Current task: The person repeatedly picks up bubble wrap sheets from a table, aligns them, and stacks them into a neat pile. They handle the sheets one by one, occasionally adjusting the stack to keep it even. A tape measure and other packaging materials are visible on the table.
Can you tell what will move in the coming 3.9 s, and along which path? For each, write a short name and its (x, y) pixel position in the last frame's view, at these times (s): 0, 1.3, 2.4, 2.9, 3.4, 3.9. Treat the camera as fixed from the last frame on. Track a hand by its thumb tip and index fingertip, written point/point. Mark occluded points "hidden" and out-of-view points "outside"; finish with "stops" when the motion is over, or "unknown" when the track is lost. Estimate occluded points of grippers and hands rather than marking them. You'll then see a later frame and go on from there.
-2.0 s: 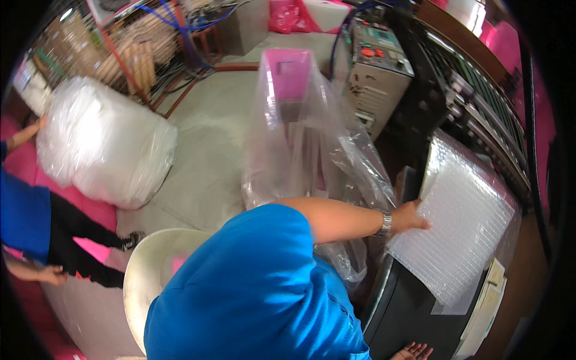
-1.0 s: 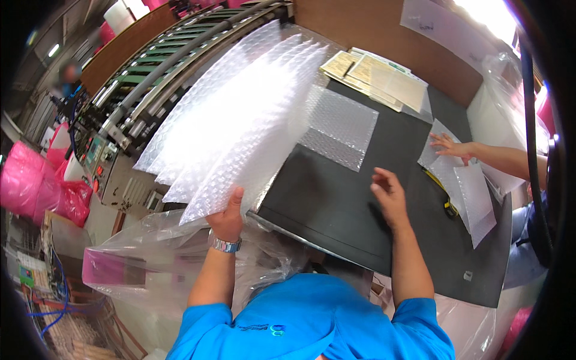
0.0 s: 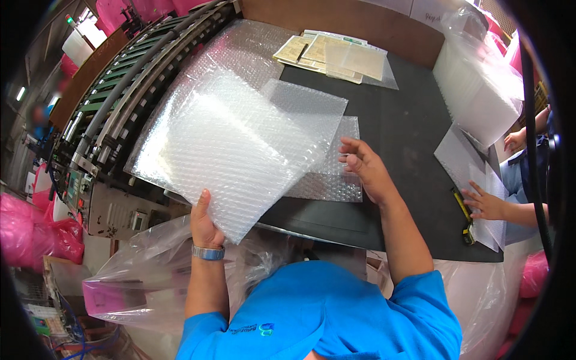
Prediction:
stack of bubble wrap sheets: (229, 148) (177, 130) (202, 105) (294, 124) (444, 132) (444, 145)
left hand: (206, 191)/(214, 181) (180, 196)/(152, 192) (175, 156)/(202, 141) (241, 181)/(245, 167) (266, 194)/(260, 177) (276, 131)/(261, 109)
right hand: (349, 158)/(342, 142) (308, 178)/(306, 160) (309, 168)/(308, 151) (308, 159)/(322, 122) (461, 151)/(467, 147) (356, 138)/(372, 128)

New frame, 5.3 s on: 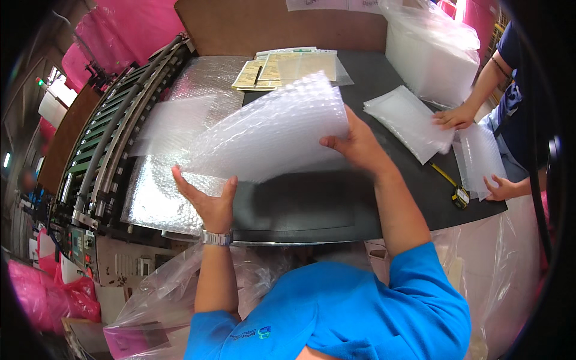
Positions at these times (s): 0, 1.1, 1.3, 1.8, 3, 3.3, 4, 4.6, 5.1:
stack of bubble wrap sheets: (270, 130) (204, 137) (196, 142) (185, 141) (200, 153) (228, 162) (299, 131) (388, 114) (388, 114)
single bubble wrap sheet: hidden hidden hidden hidden hidden hidden (177, 211) (222, 311) (225, 284)
left hand: (235, 177)/(175, 168) (207, 188)/(193, 188) (201, 190)/(186, 190) (193, 195)/(176, 193) (201, 211)/(173, 204) (212, 219)/(193, 203) (171, 260)/(167, 247) (234, 329)/(238, 328) (254, 289)/(255, 289)
right hand: (323, 141)/(324, 118) (307, 166)/(308, 142) (306, 167)/(306, 147) (307, 170)/(303, 151) (297, 160)/(301, 128) (289, 160)/(284, 134) (349, 135)/(345, 125) (402, 123)/(407, 127) (357, 133)/(361, 123)

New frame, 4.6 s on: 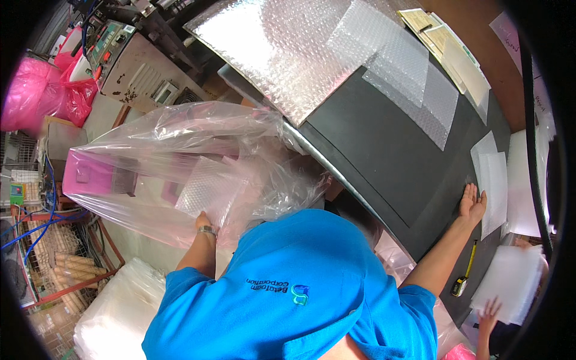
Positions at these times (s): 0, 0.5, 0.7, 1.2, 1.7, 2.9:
single bubble wrap sheet: (209, 187) (236, 164) (236, 164) (236, 164) (236, 164) hidden
bubble wrap sheet: (419, 94) (419, 94) (419, 94) (431, 96) stops
left hand: (203, 209)/(207, 209) (254, 186)/(253, 186) (260, 205)/(265, 199) (286, 208)/(293, 203) (310, 221)/(325, 202) (355, 127)/(353, 123)
right hand: (482, 190)/(478, 195) (464, 163)/(468, 157) (460, 133)/(462, 130) (459, 125)/(445, 117) (461, 125)/(443, 114) (451, 124)/(445, 114)

